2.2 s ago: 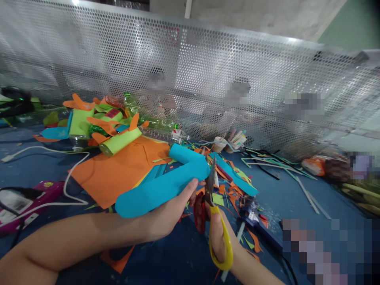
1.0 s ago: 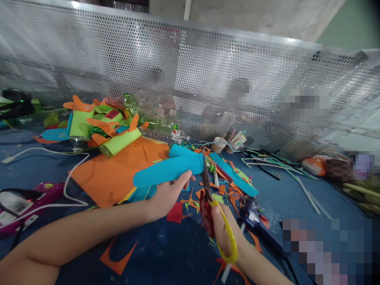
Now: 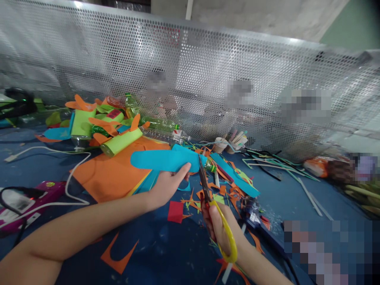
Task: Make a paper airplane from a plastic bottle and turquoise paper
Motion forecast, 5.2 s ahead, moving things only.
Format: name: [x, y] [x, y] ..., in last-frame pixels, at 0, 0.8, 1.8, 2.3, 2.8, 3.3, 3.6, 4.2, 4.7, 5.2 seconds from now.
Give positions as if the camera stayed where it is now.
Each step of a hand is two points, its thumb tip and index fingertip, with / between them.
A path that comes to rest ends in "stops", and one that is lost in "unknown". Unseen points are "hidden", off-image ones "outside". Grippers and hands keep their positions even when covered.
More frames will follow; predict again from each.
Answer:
turquoise paper strip with rounded ends: [166, 161] [171, 154] [176, 160] [176, 159] [176, 156] [178, 153] [182, 156] [178, 145] [183, 149] [184, 148]
left hand: [190, 164]/[188, 179] [188, 162]/[188, 178] [195, 169]/[196, 183] [194, 168]/[194, 181] [191, 166]/[190, 178] [190, 164]/[190, 172] [188, 159]/[187, 168] [186, 158]/[186, 153] [190, 163]/[189, 161] [192, 166]/[191, 164]

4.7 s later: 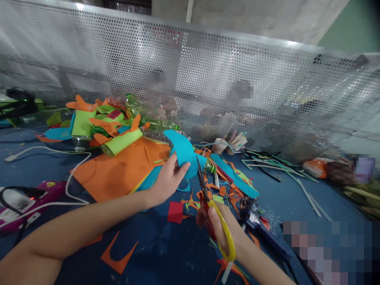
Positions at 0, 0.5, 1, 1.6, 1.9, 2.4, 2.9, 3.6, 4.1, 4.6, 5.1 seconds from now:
turquoise paper strip with rounded ends: [183, 150] [184, 148] [185, 150] [192, 157] [200, 168] [185, 177] [192, 193] [187, 166] [186, 163] [183, 161] [182, 158]
scissors with yellow and red handles: [209, 203] [210, 202] [210, 203] [217, 194] [224, 188] [226, 187] [231, 186] [215, 196] [207, 206] [205, 207] [205, 209]
left hand: [190, 163]/[189, 161] [192, 166]/[191, 164] [192, 166]/[192, 163] [198, 174]/[197, 166] [204, 188]/[203, 172] [168, 142]/[195, 161] [198, 186]/[196, 187] [188, 158]/[190, 164] [184, 157]/[184, 167] [181, 154]/[176, 168] [180, 153]/[173, 166]
right hand: [207, 204]/[202, 223] [209, 204]/[205, 223] [207, 201]/[208, 225] [200, 194]/[210, 203] [201, 196]/[214, 199] [210, 192]/[212, 193] [217, 190]/[218, 191] [219, 189]/[205, 203] [207, 201]/[203, 230] [202, 208]/[201, 225] [202, 212]/[202, 227]

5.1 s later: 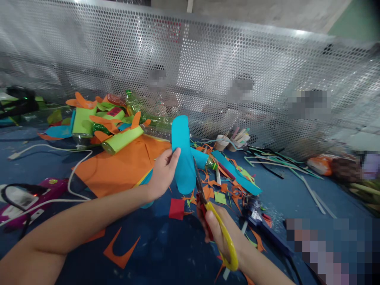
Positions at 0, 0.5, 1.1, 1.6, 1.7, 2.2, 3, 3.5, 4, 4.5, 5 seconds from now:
turquoise paper strip with rounded ends: [183, 155] [184, 156] [186, 159] [188, 162] [188, 162] [187, 161] [187, 160] [187, 161] [193, 169] [193, 168] [195, 172]
scissors with yellow and red handles: [206, 206] [206, 206] [207, 204] [207, 204] [207, 204] [207, 203] [208, 201] [208, 201] [211, 200] stops
left hand: [181, 150]/[174, 163] [181, 151]/[175, 164] [183, 153]/[178, 166] [186, 157]/[179, 170] [185, 157]/[179, 170] [185, 157]/[178, 170] [185, 157]/[180, 168] [185, 157]/[181, 169] [192, 162]/[188, 175] [191, 161]/[188, 174] [193, 165]/[189, 178]
right hand: [203, 210]/[203, 224] [204, 207]/[205, 222] [204, 206]/[205, 222] [204, 204]/[207, 226] [205, 205]/[207, 227] [204, 204]/[204, 221] [203, 204]/[209, 219] [205, 203]/[206, 221] [209, 203]/[206, 216] [207, 204]/[203, 214] [210, 203]/[208, 213]

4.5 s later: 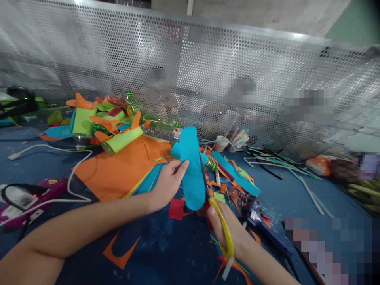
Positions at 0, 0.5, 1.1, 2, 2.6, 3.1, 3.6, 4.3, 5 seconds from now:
turquoise paper strip with rounded ends: [192, 169] [195, 173] [194, 172] [195, 173] [195, 174] [194, 175] [192, 176] [196, 182] [196, 182]
left hand: [190, 162]/[187, 174] [193, 165]/[189, 179] [192, 165]/[185, 178] [192, 165]/[181, 179] [192, 165]/[185, 180] unknown
right hand: [206, 204]/[202, 215] [209, 203]/[207, 213] [209, 202]/[208, 215] [209, 201]/[209, 218] [209, 200]/[213, 220] [207, 200]/[214, 218] [208, 203]/[208, 221] [208, 200]/[212, 216] [207, 200]/[214, 217]

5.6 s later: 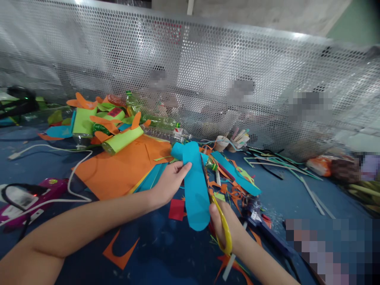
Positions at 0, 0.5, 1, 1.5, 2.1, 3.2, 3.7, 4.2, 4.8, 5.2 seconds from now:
turquoise paper strip with rounded ends: [197, 186] [197, 189] [197, 189] [196, 188] [196, 189] [197, 197] [196, 196] [193, 188] [183, 191] [183, 192]
scissors with yellow and red handles: [211, 196] [212, 196] [212, 196] [211, 194] [213, 194] hidden hidden [217, 186] [217, 178] [226, 174]
right hand: [207, 201]/[209, 214] [209, 198]/[212, 214] [207, 197]/[213, 214] [207, 195]/[211, 213] [212, 192]/[216, 215] unknown

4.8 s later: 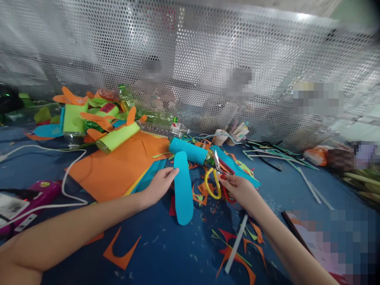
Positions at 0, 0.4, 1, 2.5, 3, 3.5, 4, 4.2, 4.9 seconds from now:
turquoise paper strip with rounded ends: [183, 188] [183, 189] [184, 189] [200, 193] [202, 192] [195, 179] [196, 179] [194, 178] [190, 174]
scissors with yellow and red handles: [217, 173] [226, 168] [210, 183] [217, 176] stops
left hand: [180, 169]/[180, 179] [180, 170]/[178, 181] [182, 170]/[182, 180] [198, 206]/[203, 206] [200, 208]/[202, 210] [196, 193]/[192, 199] [197, 198]/[199, 195] [197, 197]/[199, 193] [196, 193]/[197, 189]
right hand: [220, 179]/[222, 180] [226, 177]/[233, 175] [214, 186]/[212, 185] [206, 185]/[207, 189] [209, 184]/[210, 189] [196, 195]/[196, 193] [197, 195]/[199, 196] [197, 195]/[201, 196] [200, 193]/[203, 196]

